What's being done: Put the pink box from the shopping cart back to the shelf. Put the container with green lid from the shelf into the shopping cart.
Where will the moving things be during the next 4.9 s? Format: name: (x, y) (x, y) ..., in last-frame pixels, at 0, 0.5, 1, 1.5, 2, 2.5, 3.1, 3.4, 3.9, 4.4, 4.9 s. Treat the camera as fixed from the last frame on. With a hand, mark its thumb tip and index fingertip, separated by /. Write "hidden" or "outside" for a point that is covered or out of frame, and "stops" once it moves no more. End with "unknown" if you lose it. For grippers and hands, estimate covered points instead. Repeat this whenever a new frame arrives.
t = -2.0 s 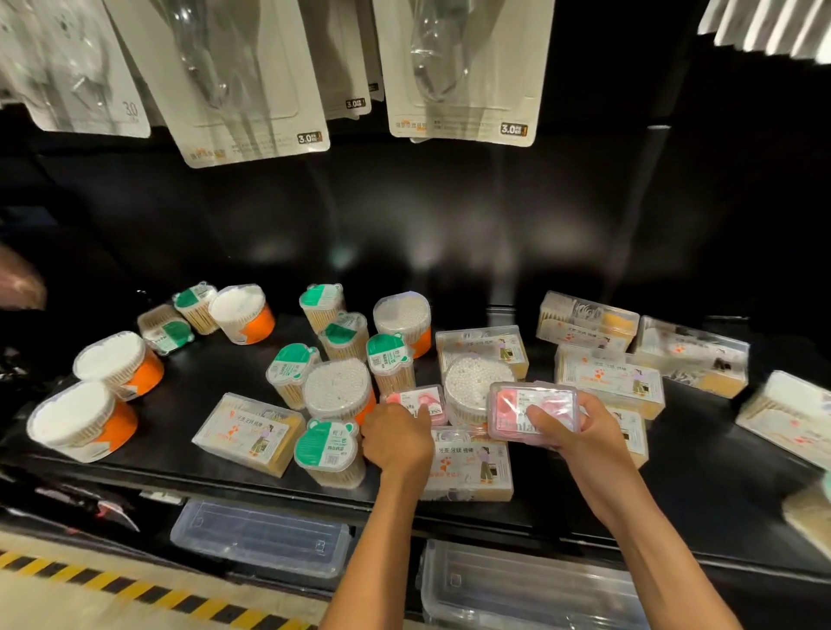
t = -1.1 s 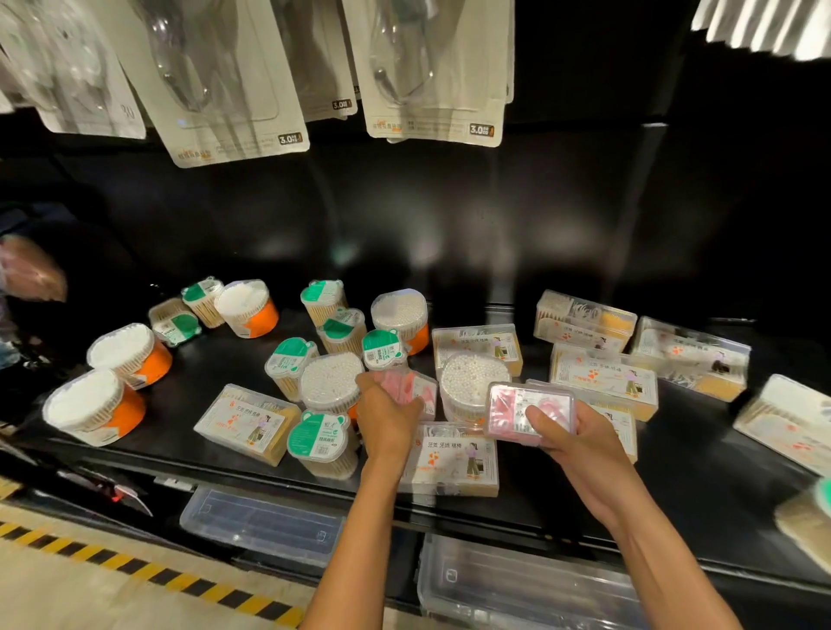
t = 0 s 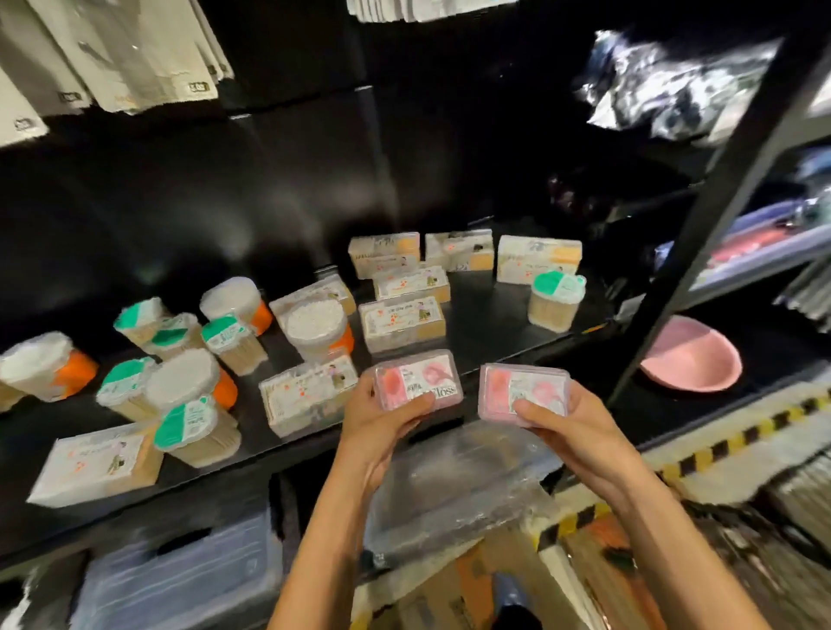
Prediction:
pink dental floss box: (523, 394) outside outside outside outside outside outside outside outside hidden hidden
pink dental floss box: (418, 382) (777, 487) outside outside outside outside outside outside outside hidden hidden
left hand: (431, 400)/(407, 367) (787, 526)/(756, 466) outside outside outside outside outside outside outside outside outside
right hand: (514, 407)/(517, 378) outside outside outside outside outside outside outside outside outside outside

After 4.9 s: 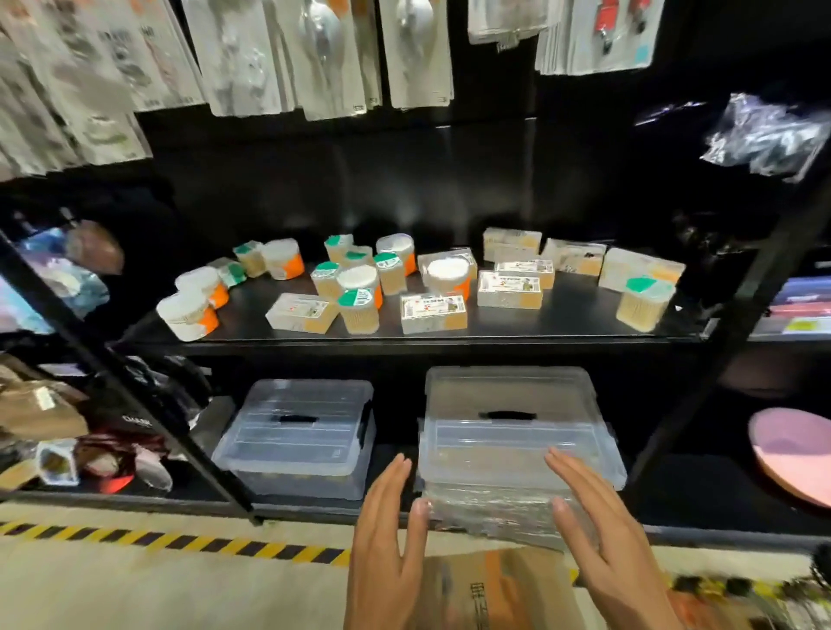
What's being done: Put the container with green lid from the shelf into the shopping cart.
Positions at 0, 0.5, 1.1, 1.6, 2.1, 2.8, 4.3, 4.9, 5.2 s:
toothpick container with green lid: (358, 309) (358, 309) (358, 309) (360, 312) (355, 313) (350, 284) outside outside outside
toothpick container with green lid: (390, 271) (390, 271) (390, 271) (390, 271) (399, 269) (397, 240) outside outside outside
left hand: (423, 503)/(413, 457) (373, 369)/(357, 347) (371, 323)/(343, 293) (378, 328)/(354, 298) (372, 332)/(351, 303) (371, 306)/(352, 276) outside outside outside
right hand: (555, 507)/(536, 457) (444, 354)/(441, 327) (396, 281)/(397, 266) (382, 280)/(405, 258) (388, 285)/(409, 267) (389, 256)/(404, 236) outside outside outside

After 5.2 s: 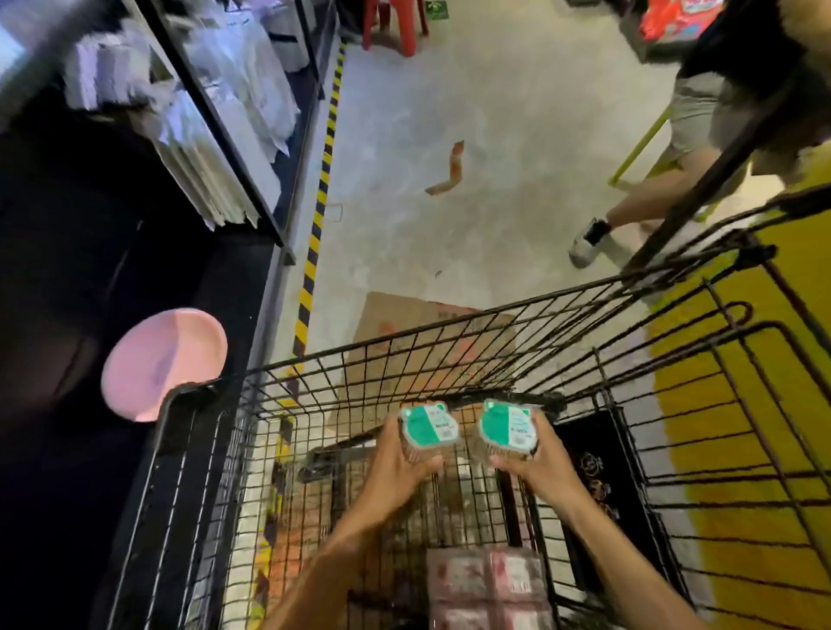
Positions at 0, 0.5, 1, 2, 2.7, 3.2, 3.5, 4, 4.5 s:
toothpick container with green lid: (428, 429) (446, 410) (450, 411) stops
toothpick container with green lid: (508, 430) (488, 412) stops
left hand: (440, 466)/(420, 419) (450, 428)/(428, 396) (457, 428)/(439, 404) (271, 552)/(234, 510) unknown
right hand: (492, 470)/(507, 420) (476, 435)/(486, 407) (476, 425)/(490, 399) (316, 531)/(309, 470) unknown

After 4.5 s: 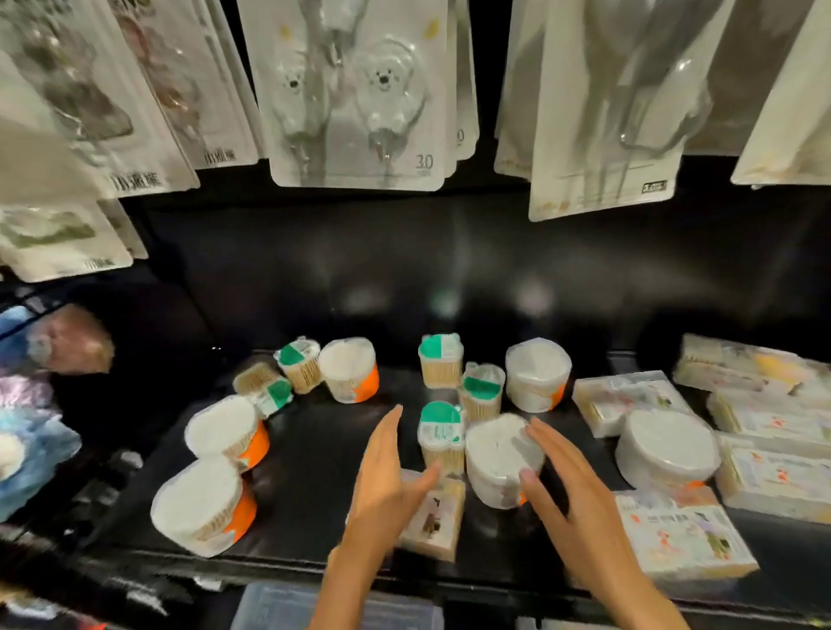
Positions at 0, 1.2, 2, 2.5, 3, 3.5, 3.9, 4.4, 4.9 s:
toothpick container with green lid: (441, 435) (420, 426) (408, 416) (456, 355) outside hidden hidden hidden hidden
toothpick container with green lid: (482, 391) (466, 396) (468, 391) (542, 362) outside hidden hidden hidden hidden
left hand: (439, 463)/(402, 402) (425, 460)/(421, 405) (425, 449)/(409, 400) (483, 387)/(470, 340) outside unknown
right hand: (521, 475)/(526, 423) (471, 407)/(477, 359) (459, 413)/(467, 378) (516, 376)/(533, 342) outside unknown

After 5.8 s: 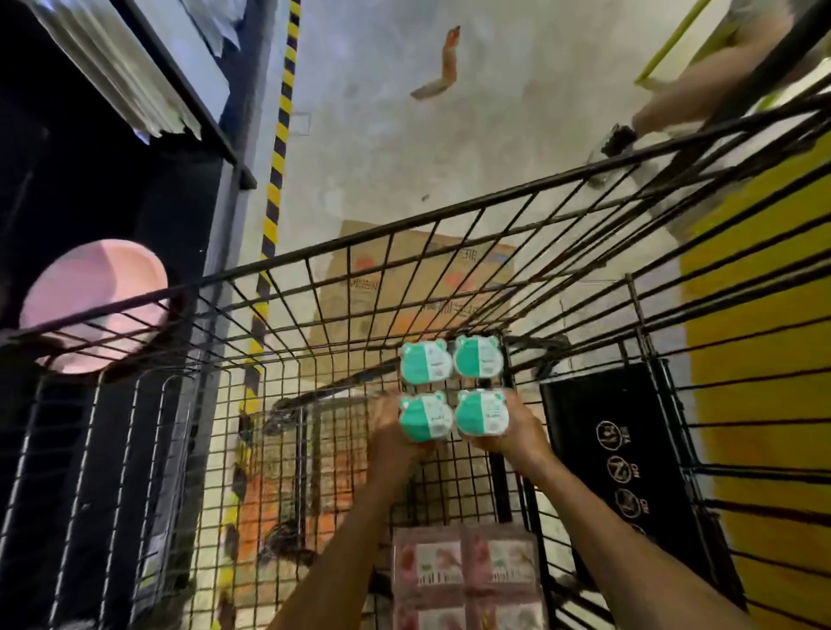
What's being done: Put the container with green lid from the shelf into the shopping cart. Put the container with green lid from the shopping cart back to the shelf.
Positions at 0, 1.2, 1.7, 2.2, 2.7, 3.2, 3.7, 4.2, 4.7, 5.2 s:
left hand: (446, 440)/(421, 405) (437, 452)/(384, 390) outside/(275, 526) unknown
right hand: (468, 436)/(481, 401) (486, 448)/(509, 418) (429, 608)/(433, 491) unknown

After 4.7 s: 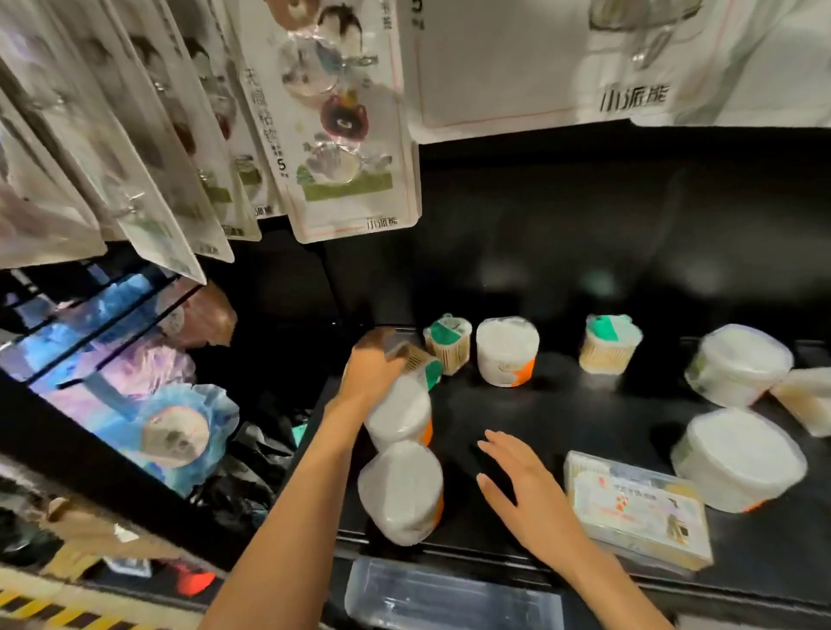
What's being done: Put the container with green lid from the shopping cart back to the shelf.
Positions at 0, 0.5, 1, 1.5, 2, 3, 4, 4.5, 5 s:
toothpick container with green lid: (415, 365) (418, 365) (403, 361) (406, 360) (401, 366) (389, 369) (387, 367) (395, 320) (757, 511)
toothpick container with green lid: (448, 343) (448, 343) (448, 343) (448, 343) (448, 343) (448, 343) (430, 345) (471, 315) outside
left hand: (412, 352)/(406, 345) (431, 365)/(418, 359) (388, 345)/(392, 359) (397, 353)/(382, 338) (400, 343)/(383, 357) (386, 384)/(383, 357) (397, 386)/(384, 353) (413, 346)/(401, 306) outside/(813, 523)
right hand: (475, 472)/(475, 433) (475, 467)/(473, 425) (478, 543)/(476, 493) (478, 485)/(468, 443) (478, 482)/(466, 443) (448, 388)/(463, 362) (402, 366)/(428, 344) (443, 342)/(465, 306) outside

